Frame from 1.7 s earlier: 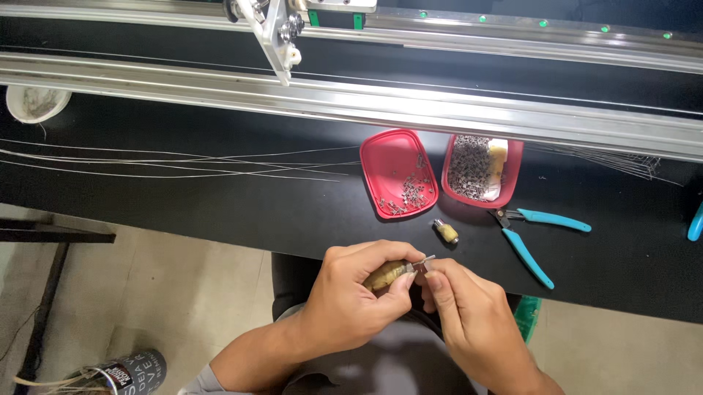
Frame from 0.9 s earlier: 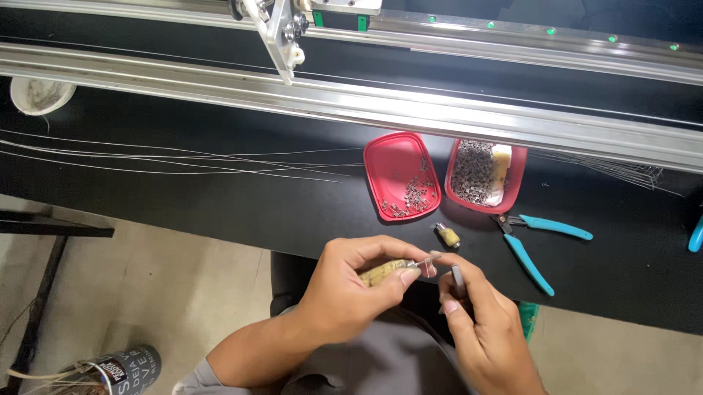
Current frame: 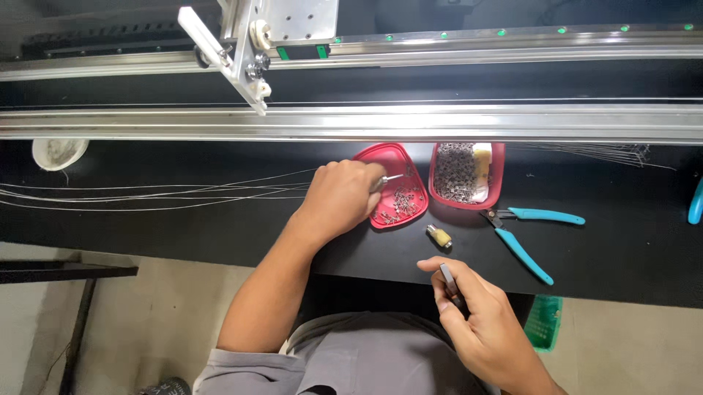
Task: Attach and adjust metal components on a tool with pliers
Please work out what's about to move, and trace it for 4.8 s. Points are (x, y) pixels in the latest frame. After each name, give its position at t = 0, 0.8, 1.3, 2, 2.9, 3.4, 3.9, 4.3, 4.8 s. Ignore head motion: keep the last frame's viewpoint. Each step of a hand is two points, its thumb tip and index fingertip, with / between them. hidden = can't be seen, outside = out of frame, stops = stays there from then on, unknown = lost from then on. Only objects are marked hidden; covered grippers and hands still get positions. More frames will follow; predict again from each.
wooden-handled awl: (381, 182) (386, 184) (372, 223) (389, 286) (343, 254) (354, 271) (366, 290) (378, 309) (392, 289)
black-handled needle-nose pliers: (454, 291) (452, 281) (483, 271) (486, 272) (519, 266) (505, 327) (507, 318) (501, 313) (517, 303)
small metal wire component: hidden hidden hidden (433, 273) hidden hidden hidden (421, 314) (443, 300)
left hand: (377, 192)/(369, 187) (383, 192)/(379, 183) (400, 220)/(402, 219) (418, 279)/(420, 257) (364, 254)/(367, 253) (384, 305)/(393, 303) (390, 307)/(393, 306) (414, 317)/(416, 321) (438, 305)/(439, 297)
right hand: (444, 297)/(422, 269) (440, 287)/(420, 266) (448, 266)/(443, 256) (449, 261)/(445, 266) (478, 253)/(480, 255) (458, 317)/(459, 314) (461, 309)/(462, 305) (454, 307)/(445, 291) (454, 295)/(461, 286)

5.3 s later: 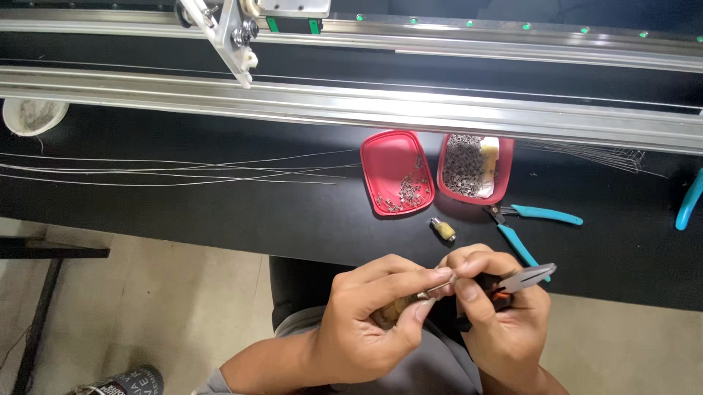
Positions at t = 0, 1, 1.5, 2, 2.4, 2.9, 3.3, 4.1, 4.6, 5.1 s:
wooden-handled awl: (398, 307) (379, 281) (345, 263) (390, 281) (402, 284) (394, 281) (396, 284) (392, 281) (414, 238) (405, 168)
black-handled needle-nose pliers: (505, 289) (438, 275) (434, 275) (435, 270) (430, 275) (431, 272) (432, 276) (434, 276) (482, 276) (491, 293)
small metal wire component: (450, 281) (413, 254) (384, 233) (425, 261) (424, 265) (425, 258) (426, 263) (425, 266) (444, 226) hidden
left hand: (427, 299)/(444, 274) (396, 272)/(408, 251) (372, 255)/(383, 234) (405, 276)/(417, 255) (408, 274)/(421, 256) (411, 274)/(417, 254) (412, 277)/(419, 253) (411, 279)/(422, 261) (434, 242)/(448, 228) (416, 175)/(397, 183)
right hand: (464, 281)/(463, 273) (442, 288)/(428, 271) (442, 287)/(429, 277) (441, 279)/(426, 270) (438, 285)/(424, 271) (440, 286)/(423, 268) (439, 288)/(427, 272) (440, 285)/(423, 280) (470, 285)/(457, 283) (484, 306)/(467, 297)

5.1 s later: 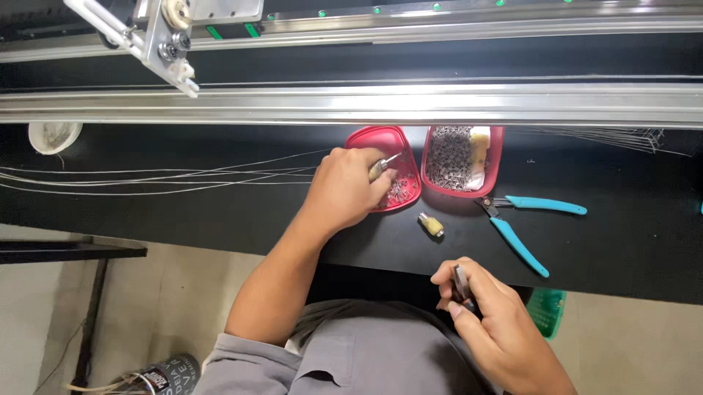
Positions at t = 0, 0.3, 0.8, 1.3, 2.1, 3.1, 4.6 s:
wooden-handled awl: (379, 168) (372, 169) (352, 264) (346, 272) (349, 259) (347, 266) (362, 171)
black-handled needle-nose pliers: (464, 292) (464, 290) (444, 251) (443, 265) (395, 255) (390, 261) (453, 279)
small metal wire component: hidden hidden (402, 252) (392, 256) (380, 247) (380, 253) hidden
left hand: (390, 174)/(372, 182) (387, 173)/(371, 184) (385, 255)/(388, 251) (370, 271)/(380, 254) (353, 257)/(363, 241) (363, 263)/(371, 250) (366, 180)/(365, 181)
right hand: (456, 306)/(439, 296) (455, 304)/(436, 291) (418, 253)/(412, 236) (404, 253)/(398, 248) (397, 268)/(389, 260) (393, 270)/(387, 272) (426, 272)/(432, 287)

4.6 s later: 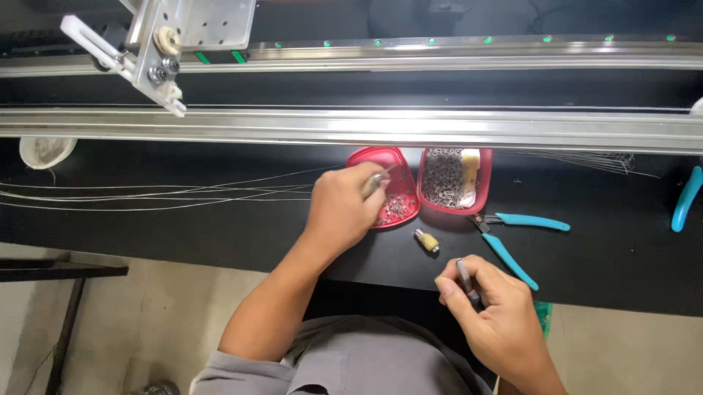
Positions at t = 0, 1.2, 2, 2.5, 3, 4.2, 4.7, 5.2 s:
wooden-handled awl: (373, 183) (382, 278) (367, 274) (370, 269) (369, 276) (387, 230) (409, 179) (359, 186)
black-handled needle-nose pliers: (469, 286) (461, 259) (413, 268) (420, 270) (412, 274) (574, 361) (547, 339) (518, 315)
small metal wire component: hidden (426, 264) (402, 257) (405, 255) (403, 262) (420, 215) hidden hidden
left hand: (378, 191)/(377, 193) (403, 275)/(419, 259) (383, 269)/(391, 251) (381, 266)/(388, 250) (386, 271)/(397, 258) (399, 235)/(415, 211) (406, 191)/(402, 181) (383, 182)/(384, 184)
right hand: (442, 280)/(448, 295) (432, 261)/(426, 255) (420, 278)/(407, 261) (423, 279)/(410, 268) (416, 281)/(410, 280) (489, 334)/(506, 337) unknown

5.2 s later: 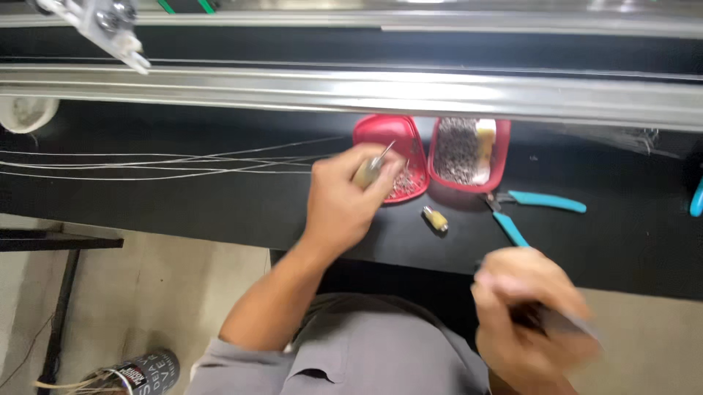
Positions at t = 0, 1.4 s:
wooden-handled awl: (370, 169) (380, 278)
black-handled needle-nose pliers: (546, 319) (490, 267)
left hand: (398, 166)/(398, 168) (410, 278)/(421, 264)
right hand: (486, 282)/(506, 288) (435, 268)/(454, 245)

